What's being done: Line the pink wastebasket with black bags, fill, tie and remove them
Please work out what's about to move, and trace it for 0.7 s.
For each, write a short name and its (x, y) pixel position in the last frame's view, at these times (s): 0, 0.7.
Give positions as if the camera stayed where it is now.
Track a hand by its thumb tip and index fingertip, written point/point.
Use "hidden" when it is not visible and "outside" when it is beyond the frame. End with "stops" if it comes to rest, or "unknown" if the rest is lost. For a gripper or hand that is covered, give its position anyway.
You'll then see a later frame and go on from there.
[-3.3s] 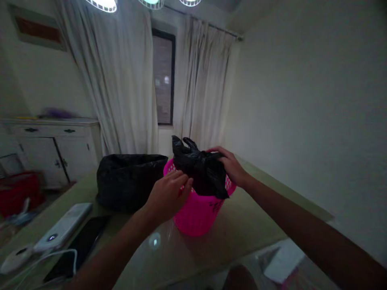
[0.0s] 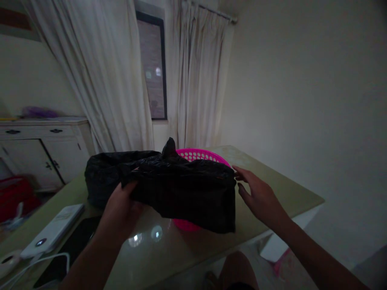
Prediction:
right hand: (238, 184)/(229, 167) (219, 205)/(225, 170)

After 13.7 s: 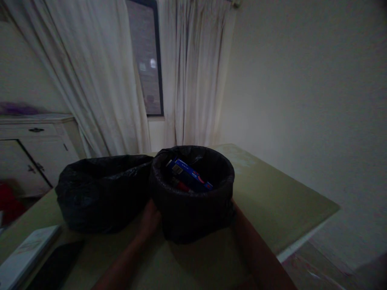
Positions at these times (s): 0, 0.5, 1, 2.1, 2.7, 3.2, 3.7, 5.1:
black plastic trash bag: hidden (190, 190) (193, 182) (184, 167) (184, 179) (166, 206) (158, 187) (164, 191)

